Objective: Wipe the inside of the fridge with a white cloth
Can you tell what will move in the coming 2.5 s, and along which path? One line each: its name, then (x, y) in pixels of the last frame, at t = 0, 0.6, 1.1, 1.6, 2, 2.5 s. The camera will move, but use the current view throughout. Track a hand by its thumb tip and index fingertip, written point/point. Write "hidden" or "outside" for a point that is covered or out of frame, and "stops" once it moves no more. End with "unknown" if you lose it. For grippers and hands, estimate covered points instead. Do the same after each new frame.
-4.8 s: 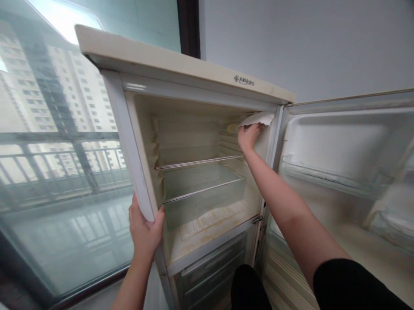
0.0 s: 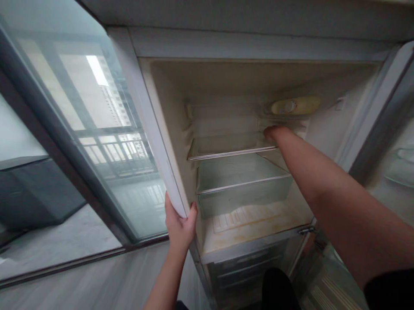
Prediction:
white cloth: hidden (236, 270) (224, 272) (237, 290) (237, 291) (236, 287)
left hand: (194, 203)/(168, 187) (237, 271)/(232, 239) (226, 267)/(220, 268) (219, 267)/(220, 270) (221, 266)/(222, 269) (218, 261)/(221, 264)
right hand: (267, 139)/(269, 137) (245, 266)/(235, 264) (242, 289)/(240, 268) (251, 263)/(247, 263) (253, 268)/(250, 268) (251, 272)/(249, 273)

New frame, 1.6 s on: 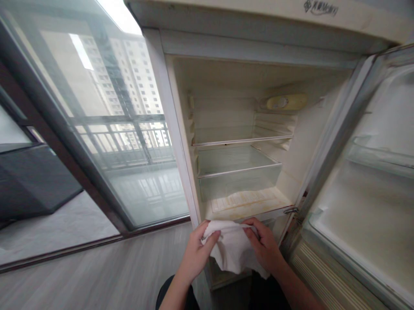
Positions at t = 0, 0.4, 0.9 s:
right hand: (245, 227)/(241, 229) (246, 231)/(243, 233) (244, 235)/(242, 238)

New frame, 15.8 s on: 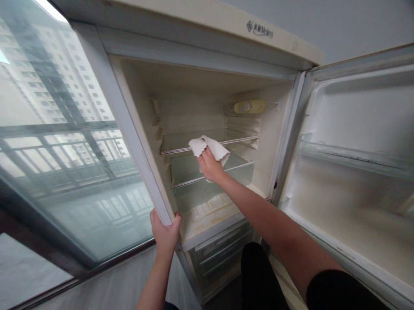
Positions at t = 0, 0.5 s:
white cloth: (210, 149) (197, 150)
right hand: (198, 155)/(196, 149) (192, 159)/(188, 155)

